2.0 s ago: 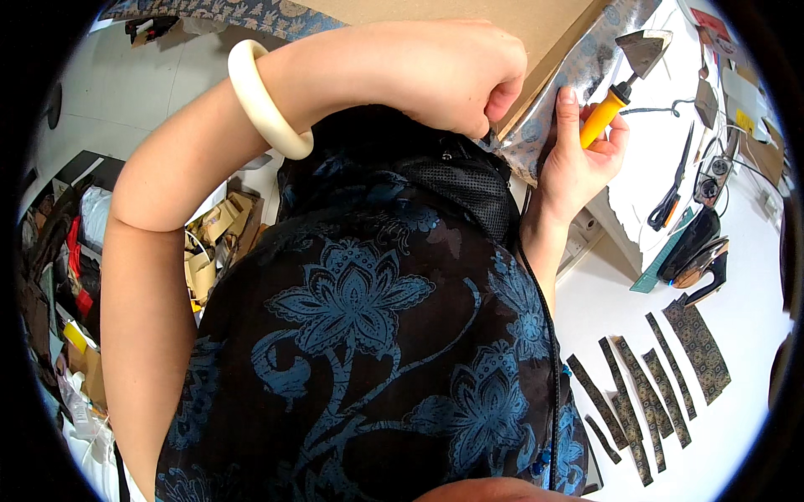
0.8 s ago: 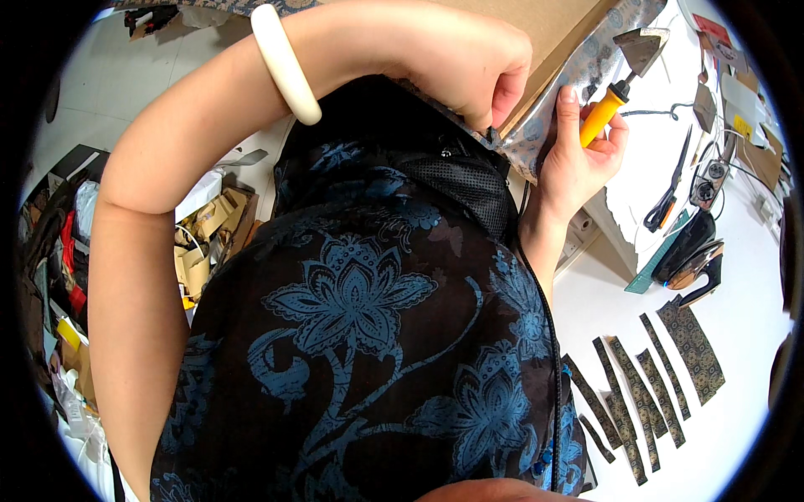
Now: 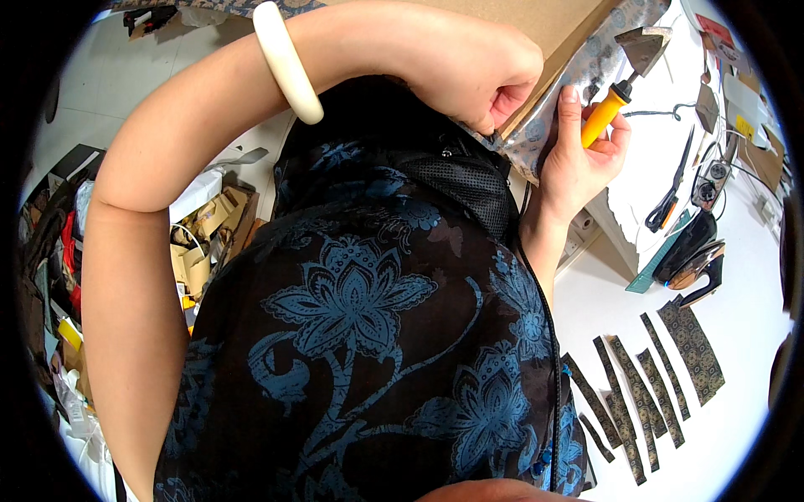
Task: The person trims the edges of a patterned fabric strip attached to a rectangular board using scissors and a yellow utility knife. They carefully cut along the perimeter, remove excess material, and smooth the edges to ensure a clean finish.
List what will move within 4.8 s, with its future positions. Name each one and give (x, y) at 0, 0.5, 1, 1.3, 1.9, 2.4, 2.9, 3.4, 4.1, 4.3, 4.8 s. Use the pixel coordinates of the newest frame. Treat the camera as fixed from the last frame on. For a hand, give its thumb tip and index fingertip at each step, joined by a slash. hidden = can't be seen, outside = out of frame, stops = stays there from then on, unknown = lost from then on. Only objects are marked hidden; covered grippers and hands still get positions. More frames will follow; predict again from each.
brown board with patterned fabric border: (534, 15) (527, 12) (527, 11) (525, 9) outside outside outside outside (462, 11) (465, 9) outside
yellow-handled mini iron: (617, 97) (620, 98) (621, 101) (633, 107) hidden (611, 62) (603, 121) (616, 116) (582, 104) (584, 108) (594, 130)
left hand: (488, 115)/(469, 106) (482, 120)/(471, 106) (485, 121)/(471, 110) (482, 117)/(469, 106) (471, 121)/(480, 115) (475, 122)/(476, 111) (474, 121)/(470, 113) (472, 114)/(472, 102) (435, 135)/(418, 165) (403, 49)/(418, 76) (399, 81)/(409, 75)
right hand: (568, 89)/(598, 104) (572, 91)/(595, 105) (571, 92)/(596, 105) (615, 113)/(611, 118) unknown

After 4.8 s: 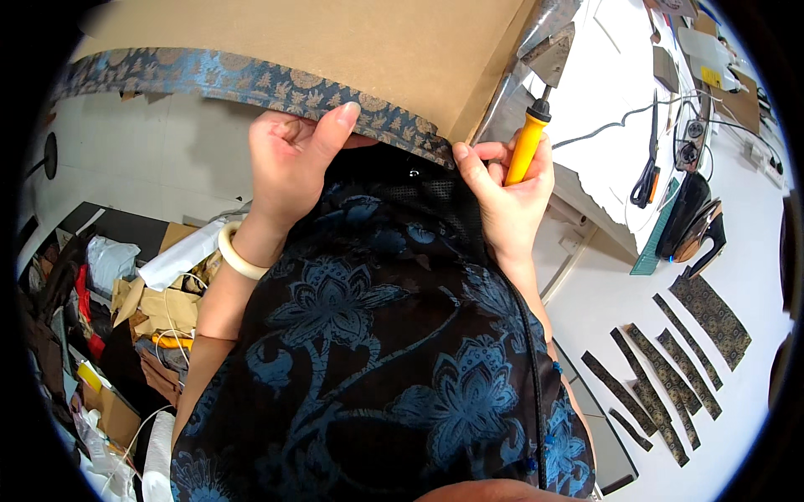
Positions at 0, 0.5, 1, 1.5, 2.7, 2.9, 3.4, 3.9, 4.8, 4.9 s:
brown board with patterned fabric border: (352, 31) (271, 12) outside hidden outside hidden hidden outside outside outside
yellow-handled mini iron: (536, 118) (546, 76) (566, 52) (554, 37) (642, 71) (685, 86) hidden hidden hidden hidden
left hand: (348, 117)/(358, 110) (391, 128)/(370, 84) (214, 65)/outside unknown
right hand: (455, 149)/(508, 147) (459, 98)/(510, 100) (462, 61)/(518, 67) (458, 55)/(511, 51) (639, 97)/(615, 77) (682, 106)/(672, 98) unknown

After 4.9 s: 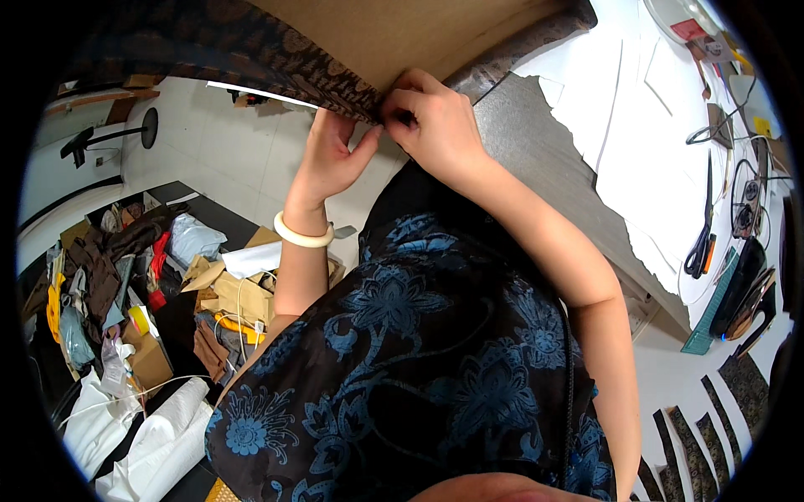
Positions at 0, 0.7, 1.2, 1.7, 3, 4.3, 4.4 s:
brown board with patterned fabric border: (383, 28) (381, 35) (378, 38) (383, 40) (393, 47) (377, 44) (381, 41)
left hand: (379, 130)/(361, 81) (384, 134)/(375, 98) (386, 136)/(380, 93) (380, 132)/(381, 99) (387, 117)/(365, 93) (373, 123)/(366, 84) (373, 122)/(366, 82)
right hand: (392, 117)/(390, 107) (395, 113)/(402, 95) (392, 110)/(405, 92) (392, 110)/(413, 90) (431, 122)/(412, 112) (419, 137)/(398, 116) (418, 134)/(395, 113)

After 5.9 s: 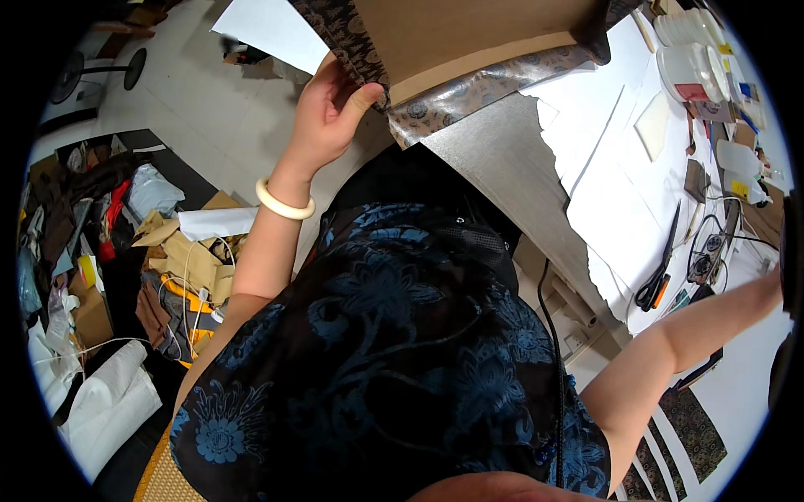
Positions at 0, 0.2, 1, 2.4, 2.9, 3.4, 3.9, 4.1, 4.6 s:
brown board with patterned fabric border: (465, 28) (463, 31) (420, 43) (423, 47) (405, 39) outside outside outside outside
yellow-handled mini iron: hidden (762, 194) (436, 132) (466, 132) (444, 111) (452, 98) (455, 95) (448, 113) (445, 126)
left hand: (375, 91)/(367, 48) (380, 91)/(371, 47) (378, 98)/(369, 67) (372, 76)/(366, 46) (384, 105)/(372, 73) (370, 112)/(360, 74) (367, 108)/(357, 74) (370, 106)/(358, 76) (374, 109)/(365, 79)

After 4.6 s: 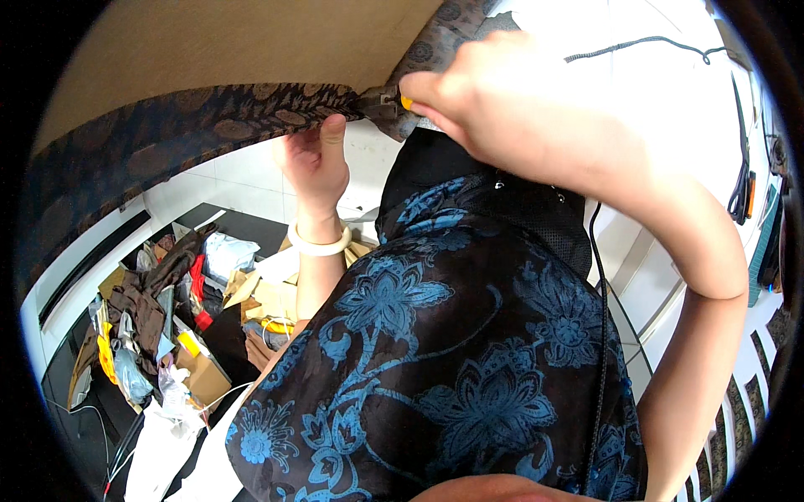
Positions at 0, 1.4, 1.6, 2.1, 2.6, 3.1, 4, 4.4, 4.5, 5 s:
brown board with patterned fabric border: (226, 48) (375, 32) (365, 28) (392, 36) (437, 56) (439, 46) (463, 25) outside stops
yellow-handled mini iron: (404, 100) (398, 80) (395, 64) (375, 86) (342, 121) (367, 122) (378, 123) (361, 86) (367, 26) hidden
left hand: (337, 118)/(313, 96) (323, 100)/(339, 83) (320, 106)/(313, 102) (363, 215)/(361, 205) (364, 201)/(365, 195) (366, 199)/(364, 198) (361, 194)/(361, 193) (353, 208)/(342, 190) (322, 191)/(301, 166) outside
right hand: (433, 105)/(442, 95) (435, 60)/(406, 54) (428, 47)/(399, 42) (394, 66)/(380, 53) (358, 104)/(356, 98) (390, 93)/(373, 94) (408, 97)/(384, 93) (381, 61)/(377, 50) (399, 9)/outside unknown

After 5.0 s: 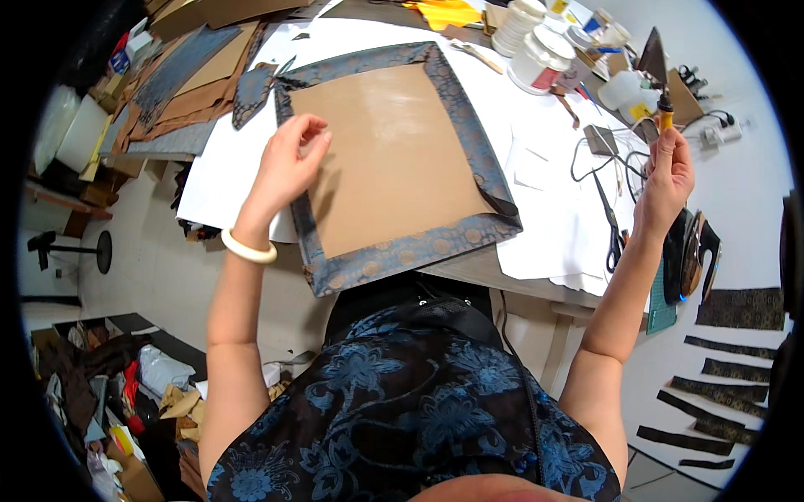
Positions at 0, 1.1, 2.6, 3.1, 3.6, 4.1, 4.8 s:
brown board with patterned fabric border: (389, 153) (378, 167) (366, 169) (358, 178) (376, 196) (389, 202) (401, 203)
yellow-handled mini iron: (665, 110) (574, 167) (572, 259) (554, 263) (546, 258) (523, 262) (425, 284)
left hand: (325, 134)/(320, 128) (298, 223)/(281, 228) (501, 228)/(483, 224) (504, 222)/(484, 217) (449, 266)/(466, 250) (432, 266)/(442, 252) (376, 283)/(342, 242)
right hand: (667, 129)/(655, 119) (582, 181)/(559, 185) (578, 270)/(584, 263) (562, 274)/(564, 260) (552, 269)/(554, 259) (530, 273)/(529, 263) (447, 297)/(447, 286)

